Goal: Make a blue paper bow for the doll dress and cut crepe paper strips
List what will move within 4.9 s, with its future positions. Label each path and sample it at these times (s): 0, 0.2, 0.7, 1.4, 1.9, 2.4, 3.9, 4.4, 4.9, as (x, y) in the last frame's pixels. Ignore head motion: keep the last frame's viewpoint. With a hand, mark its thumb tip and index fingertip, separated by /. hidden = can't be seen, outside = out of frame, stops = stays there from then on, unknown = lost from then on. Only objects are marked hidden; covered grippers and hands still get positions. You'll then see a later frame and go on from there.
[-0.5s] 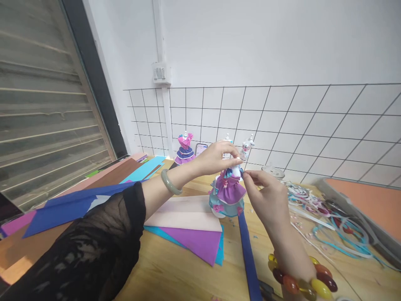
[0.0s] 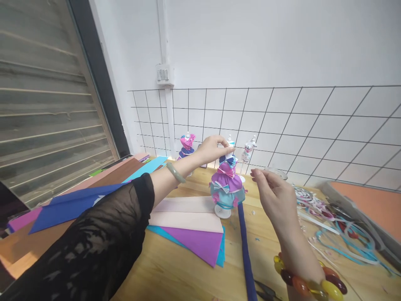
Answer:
mini mannequin in pink and teal dress with blue bow: (226, 184) (220, 177) (214, 170) (205, 165) (201, 163) (202, 165) (155, 150) (159, 155) (158, 154)
left hand: (235, 149)/(229, 152) (230, 146)/(223, 149) (221, 143)/(216, 145) (210, 139)/(206, 142) (205, 138)/(202, 141) (207, 137)/(204, 142) (155, 125)/(152, 128) (159, 132)/(157, 135) (160, 131)/(158, 132)
right hand: (255, 172)/(250, 173) (254, 173)/(249, 174) (242, 184)/(241, 183) (238, 189)/(238, 186) (237, 195)/(236, 192) (237, 200)/(236, 197) (238, 210)/(239, 212) (239, 211)/(242, 216) (239, 210)/(243, 217)

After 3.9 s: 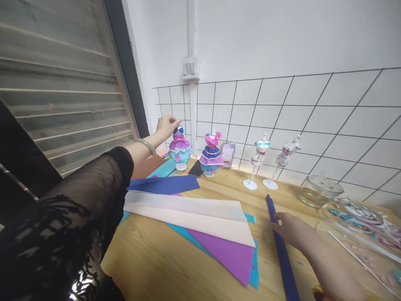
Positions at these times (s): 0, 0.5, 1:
left hand: (181, 121)/(178, 124) (183, 129)/(181, 132) (185, 128)/(182, 129)

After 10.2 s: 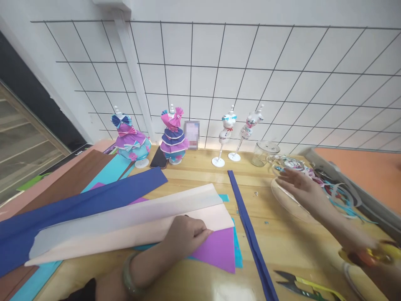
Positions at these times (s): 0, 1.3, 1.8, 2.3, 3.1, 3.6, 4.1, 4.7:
narrow dark blue paper strip: (249, 233) (301, 244) (286, 243) stops
pale pink crepe paper sheet: (138, 224) (141, 232) (128, 265) (137, 259) (133, 270) (181, 272) (179, 291) (173, 279)
left hand: (207, 232)/(196, 240) (175, 204)/(173, 204) (180, 272)/(180, 256) (176, 238)/(176, 218) (162, 247)/(164, 233) (161, 250)/(162, 243) (166, 266)/(172, 244) (165, 263)/(168, 251)

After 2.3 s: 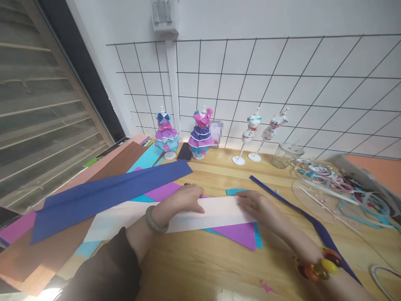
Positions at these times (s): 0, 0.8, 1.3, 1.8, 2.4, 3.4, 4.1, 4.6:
pale pink crepe paper sheet: (179, 217) (180, 220) (215, 229) (210, 244) (202, 238) (183, 201) (246, 210) (246, 210)
wide dark blue crepe paper sheet: (110, 192) (110, 192) (110, 192) (110, 192) (110, 192) (110, 192) (111, 192) (106, 150)
left hand: (203, 213)/(202, 200) (195, 216)/(194, 207) (195, 217)/(193, 214) (197, 231)/(200, 218) (200, 224)/(200, 218) (186, 190)/(183, 184) (156, 173)/(160, 172) (116, 134)/(123, 134)
right hand: (242, 203)/(236, 197) (247, 208)/(247, 214) (287, 235)/(288, 243) unknown

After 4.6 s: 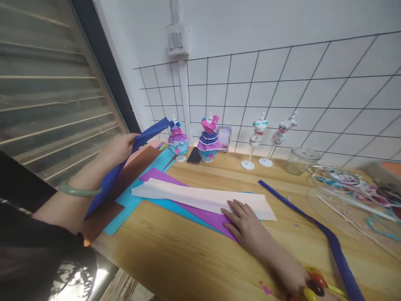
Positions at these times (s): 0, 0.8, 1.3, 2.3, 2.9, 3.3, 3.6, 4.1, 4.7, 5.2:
wide dark blue crepe paper sheet: (128, 152) (198, 201) (199, 203) (196, 207) (203, 209) (203, 207) (201, 182) (206, 201) (205, 201) (209, 198)
left hand: (137, 138)/(141, 138) (214, 222)/(223, 214) (222, 241)/(223, 221) (216, 211)/(218, 204) (207, 209)/(212, 196) (181, 198)/(185, 197) (180, 174)/(182, 176) (189, 203)/(191, 187) (186, 203)/(186, 192) (188, 192)/(186, 187)
right hand: (227, 224)/(222, 210) (261, 197)/(246, 198) (250, 205)/(249, 194) (252, 215)/(257, 183) (253, 214)/(244, 212) (256, 213)/(247, 211) (265, 206)/(256, 200) (262, 212)/(256, 204) (258, 215)/(256, 219) (262, 210)/(261, 208)

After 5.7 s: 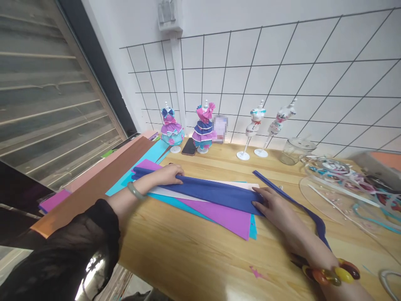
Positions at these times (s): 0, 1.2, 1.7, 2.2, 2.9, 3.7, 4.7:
pale pink crepe paper sheet: (185, 196) (185, 196) (185, 196) (185, 196) (155, 177) (201, 196) (201, 196)
purple crepe paper sheet: (222, 217) (222, 217) (212, 211) (212, 205) (216, 200) (222, 218) (222, 218)
teal crepe paper sheet: (179, 205) (179, 205) (179, 205) (179, 205) (199, 209) (201, 216) (200, 183)
left hand: (183, 183)/(183, 179) (193, 194)/(199, 183) unknown
right hand: (256, 202)/(251, 189) (258, 197)/(255, 189) (235, 220)/(227, 218) (237, 209)/(232, 207) (228, 219)/(220, 216) (240, 232)/(226, 223) (258, 207)/(250, 198)

